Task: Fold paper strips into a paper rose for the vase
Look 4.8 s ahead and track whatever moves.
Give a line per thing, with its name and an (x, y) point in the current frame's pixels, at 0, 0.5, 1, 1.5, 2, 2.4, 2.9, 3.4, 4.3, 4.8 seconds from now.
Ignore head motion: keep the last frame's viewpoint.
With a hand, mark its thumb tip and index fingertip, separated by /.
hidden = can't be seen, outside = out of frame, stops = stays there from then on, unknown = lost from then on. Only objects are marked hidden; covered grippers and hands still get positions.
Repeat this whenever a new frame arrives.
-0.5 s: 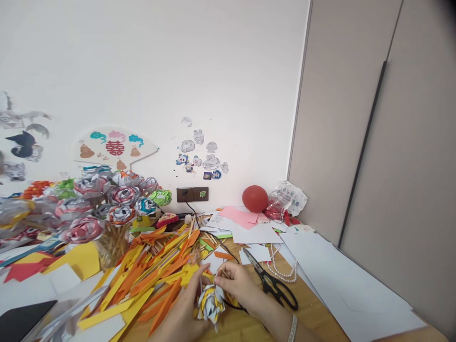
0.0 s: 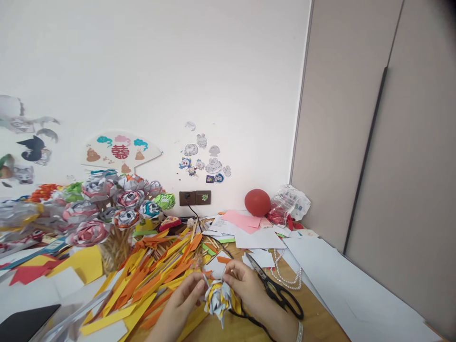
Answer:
yellow and white paper rose: (218, 297) (214, 312) (217, 316) (220, 334) (220, 334) (219, 296) (213, 298) (210, 310) stops
thin wooden stick: hidden hidden hidden (227, 292) (227, 295) (237, 275) (233, 277) (228, 287) (225, 293) (229, 294)
left hand: (207, 280)/(210, 285) (212, 293)/(211, 287) (215, 294)/(208, 301) (221, 310)/(212, 312) (217, 314)/(213, 318) (215, 300)/(216, 273) (205, 303)/(215, 274) (218, 326)/(216, 285) (213, 312)/(213, 295) (211, 312)/(213, 291)
right hand: (221, 277)/(225, 276) (220, 280)/(214, 283) (213, 300)/(216, 297) (214, 313)/(217, 305) (215, 313)/(215, 307) (220, 279)/(223, 281) (217, 278)/(221, 278) (215, 290)/(219, 288) (222, 296)/(211, 289) (219, 298)/(211, 278)

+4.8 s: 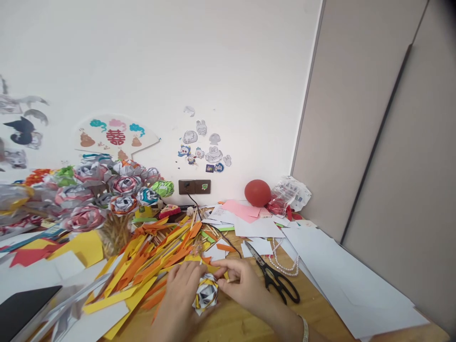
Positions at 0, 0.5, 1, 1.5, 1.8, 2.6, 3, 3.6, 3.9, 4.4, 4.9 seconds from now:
thin wooden stick: (228, 279) (222, 277) (215, 275) hidden hidden hidden (222, 275) (216, 280) (214, 284) (223, 280) (215, 274)
right hand: (218, 283)/(210, 265) (222, 268)/(215, 275) (214, 277)/(218, 281) (216, 277)/(218, 280) (217, 281)/(214, 284) (219, 276)/(214, 278) (217, 279)/(215, 277) (217, 279)/(211, 281) (219, 282)/(209, 279) (217, 282)/(209, 285) (214, 271)/(218, 286)

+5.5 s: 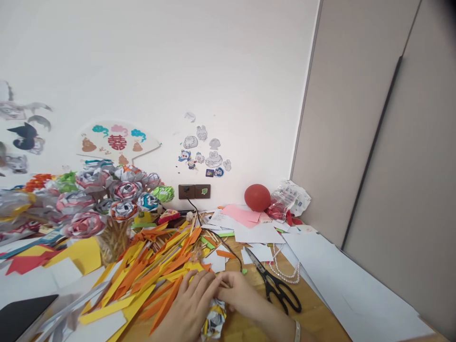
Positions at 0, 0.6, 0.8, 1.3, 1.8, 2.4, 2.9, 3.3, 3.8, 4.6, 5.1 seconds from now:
yellow and white paper rose: (214, 317) (218, 298) (219, 299) (214, 328) (216, 331) (213, 290) (207, 293) (210, 306) (208, 290) (204, 291) (200, 284)
thin wooden stick: (220, 280) (224, 278) (224, 279) (222, 290) (223, 298) (233, 267) (230, 272) (227, 280) (226, 277) (219, 274) (219, 272)
left hand: (217, 338)/(222, 277) (212, 304)/(216, 279) (214, 290)/(217, 291) (215, 304)/(209, 304) (208, 312)/(206, 312) (205, 310)/(214, 262) (215, 302)/(207, 263) (215, 311)/(215, 291) (212, 303)/(208, 266) (209, 296)/(208, 266) (208, 290)/(202, 261)
right hand: (207, 291)/(210, 294) (217, 283)/(212, 282) (215, 285)/(216, 286) (212, 303)/(219, 300) (215, 310)/(213, 306) (221, 273)/(232, 277) (215, 277)/(227, 281) (218, 284)/(226, 289) (225, 282)/(229, 286) (216, 275)/(210, 275) (218, 274)/(210, 269)

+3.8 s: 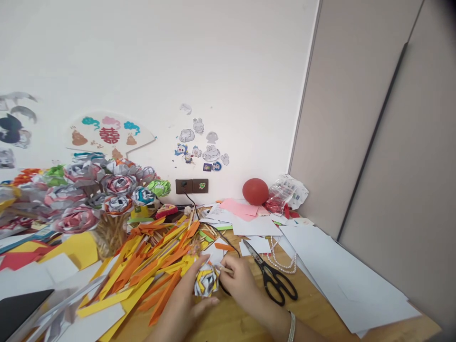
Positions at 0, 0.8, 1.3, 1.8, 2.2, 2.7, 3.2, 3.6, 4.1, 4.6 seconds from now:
yellow and white paper rose: (206, 282) (202, 283) (198, 276) (195, 272) (202, 276) (205, 278) (205, 282) (204, 287) stops
thin wooden stick: (224, 269) (216, 266) (216, 264) (215, 264) (213, 265) (214, 264) (219, 266) (216, 269) (214, 271) (218, 272)
left hand: (210, 294)/(206, 259) (207, 288)/(206, 259) (206, 282)/(200, 254) (206, 276)/(197, 247) (212, 282)/(196, 249) (212, 283)/(194, 245) (214, 290)/(207, 257) (213, 297)/(207, 264) stops
right hand: (222, 274)/(227, 278) (214, 267)/(208, 268) (216, 267)/(207, 262) unknown

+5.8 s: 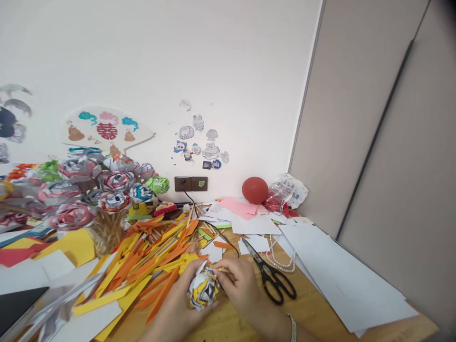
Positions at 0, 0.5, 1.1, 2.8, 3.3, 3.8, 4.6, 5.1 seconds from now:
yellow and white paper rose: (203, 288) (203, 289) (201, 281) (211, 280) (208, 263) (208, 292) (213, 314) (214, 318)
thin wooden stick: (220, 270) (216, 276) (217, 265) (229, 255) (232, 253) (226, 262) (219, 277) (219, 282)
left hand: (213, 297)/(208, 266) (212, 298)/(209, 270) (212, 293)/(207, 262) (212, 293)/(207, 251) (196, 260)/(198, 258) unknown
right hand: (216, 271)/(212, 272) (218, 276)/(210, 272) (218, 271)/(206, 258) (218, 257)/(227, 264) (219, 253)/(226, 261) (215, 265)/(221, 269) (207, 297)/(211, 289) (211, 298)/(213, 293)

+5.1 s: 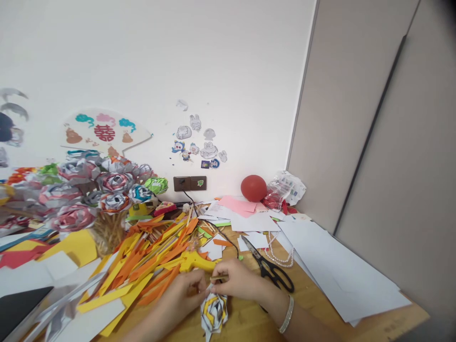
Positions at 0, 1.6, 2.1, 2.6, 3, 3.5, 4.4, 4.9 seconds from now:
yellow and white paper rose: (214, 312) (212, 283) (209, 280) (205, 276) (203, 278) (200, 277) (204, 281) (205, 281)
thin wooden stick: (219, 277) (224, 261) (222, 262) (217, 260) (213, 263) (211, 262) (211, 269) (213, 262)
left hand: (211, 289)/(200, 297) (214, 298)/(217, 265) (209, 296)/(215, 265) (212, 288)/(209, 259) (209, 285)/(210, 263) (203, 284)/(207, 260) (207, 285)/(212, 265) (208, 287)/(214, 267)
right hand: (211, 293)/(213, 289) (216, 268)/(218, 269) (211, 265)/(216, 272) (211, 263)/(208, 266) (210, 267)/(206, 264) (212, 264)/(202, 265) (214, 270)/(211, 272) (215, 266)/(213, 268)

